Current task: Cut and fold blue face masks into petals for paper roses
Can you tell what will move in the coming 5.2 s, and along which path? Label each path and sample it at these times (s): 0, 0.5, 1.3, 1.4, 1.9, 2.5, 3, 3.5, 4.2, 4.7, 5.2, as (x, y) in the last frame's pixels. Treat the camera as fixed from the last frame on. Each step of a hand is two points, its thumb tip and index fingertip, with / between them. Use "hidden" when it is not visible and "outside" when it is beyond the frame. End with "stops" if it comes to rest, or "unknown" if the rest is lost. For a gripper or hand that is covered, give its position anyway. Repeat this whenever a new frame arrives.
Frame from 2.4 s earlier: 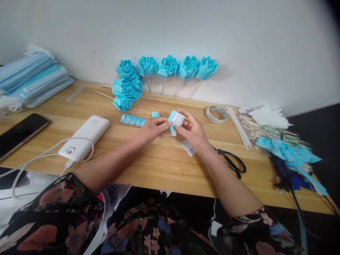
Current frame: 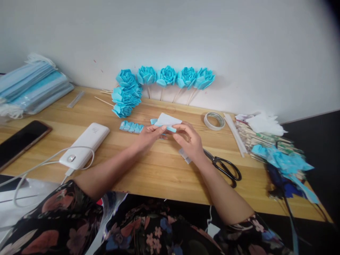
blue and white face mask piece: (168, 123) (171, 126) (167, 128) (168, 128) (167, 131) (167, 130) (169, 127) (169, 127) (169, 127) (169, 128) (172, 124)
left hand: (169, 126)/(170, 132) (174, 136)/(174, 136) (167, 127)/(169, 128) (168, 127)/(170, 128) (170, 133)/(171, 129) (170, 132)/(171, 129) (168, 126)/(167, 119) (166, 131)/(165, 117) (169, 133)/(167, 117) (167, 130)/(166, 118) (173, 132)/(169, 138)
right hand: (174, 134)/(173, 129) (174, 133)/(174, 136) (171, 139)/(170, 132) (172, 137)/(171, 132) (173, 136)/(173, 137) (174, 134)/(175, 134) (175, 132)/(177, 122) (174, 133)/(176, 121) (175, 132)/(175, 120) (173, 134)/(172, 123) (172, 134)/(175, 132)

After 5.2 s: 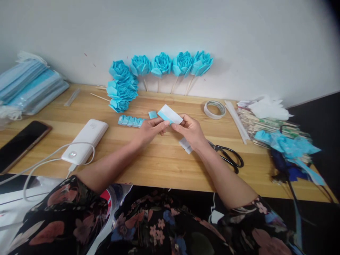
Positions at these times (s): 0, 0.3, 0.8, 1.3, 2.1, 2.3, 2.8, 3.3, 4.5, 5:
blue and white face mask piece: (170, 115) (165, 115) (165, 118) (165, 116) (166, 117) (165, 117) (171, 120) (174, 125) (169, 129) (169, 129)
right hand: (170, 125)/(173, 123) (173, 123)/(172, 115) (174, 125)/(167, 125) (171, 125)/(169, 125) (172, 123)/(172, 114) (176, 119)/(173, 111) (169, 128)/(167, 121) (169, 127)/(171, 122) (175, 126)/(171, 127) (177, 125)/(170, 123)

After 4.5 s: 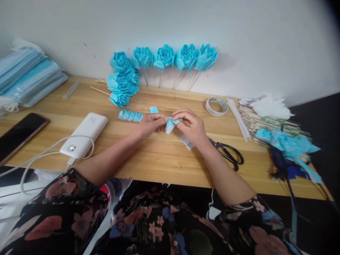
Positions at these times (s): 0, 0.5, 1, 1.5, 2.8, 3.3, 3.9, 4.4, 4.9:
blue and white face mask piece: (171, 125) (171, 125) (172, 123) (175, 121) (171, 113) (174, 118) (174, 118) (170, 113) (171, 112)
right hand: (177, 122)/(173, 122) (179, 120)/(172, 119) (171, 122)/(170, 112) (175, 118)/(174, 111) (172, 121)/(174, 117) (173, 119)/(177, 123) (175, 118)/(178, 123) (171, 126)/(170, 116) (173, 119)/(174, 120)

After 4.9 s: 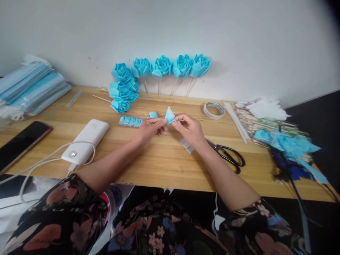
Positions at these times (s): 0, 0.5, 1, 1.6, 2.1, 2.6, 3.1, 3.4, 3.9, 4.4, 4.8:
blue and white face mask piece: (169, 116) (170, 117) (171, 118) (174, 120) (173, 120) (172, 127) (170, 122) (168, 120) (168, 119) stops
left hand: (169, 120)/(167, 127) (170, 122)/(166, 131) (169, 122)/(165, 131) (170, 120)/(167, 130) (170, 119)/(167, 126) (175, 127)/(168, 132) (172, 123)/(165, 130) (171, 120)/(164, 128) stops
right hand: (172, 123)/(173, 124) (173, 123)/(175, 125) (171, 124)/(172, 111) (175, 119)/(177, 122) (172, 121)/(175, 124) (177, 117)/(178, 122) (170, 124)/(177, 129) (175, 121)/(175, 121) (171, 126)/(166, 125) (171, 123)/(172, 125) (171, 124)/(174, 125)

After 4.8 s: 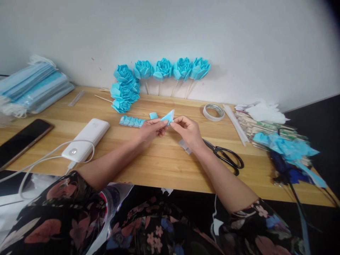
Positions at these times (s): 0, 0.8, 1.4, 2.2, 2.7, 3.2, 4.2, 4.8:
blue and white face mask piece: (168, 118) (169, 123) (168, 125) (165, 117) (167, 119) (167, 120) (167, 125) (167, 124)
right hand: (170, 124)/(174, 125) (169, 125)/(174, 127) (173, 123)/(170, 125) (173, 123)/(174, 125) (170, 125)/(173, 128) (171, 124)/(172, 120) (176, 123)/(167, 123) (177, 121)/(169, 116)

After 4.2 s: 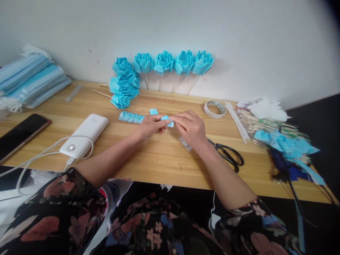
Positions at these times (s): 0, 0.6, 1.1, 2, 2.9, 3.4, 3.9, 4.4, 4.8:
right hand: (177, 119)/(167, 119) (178, 117)/(170, 112) (171, 120)/(172, 124) (173, 118)/(174, 125) (170, 125)/(173, 127) stops

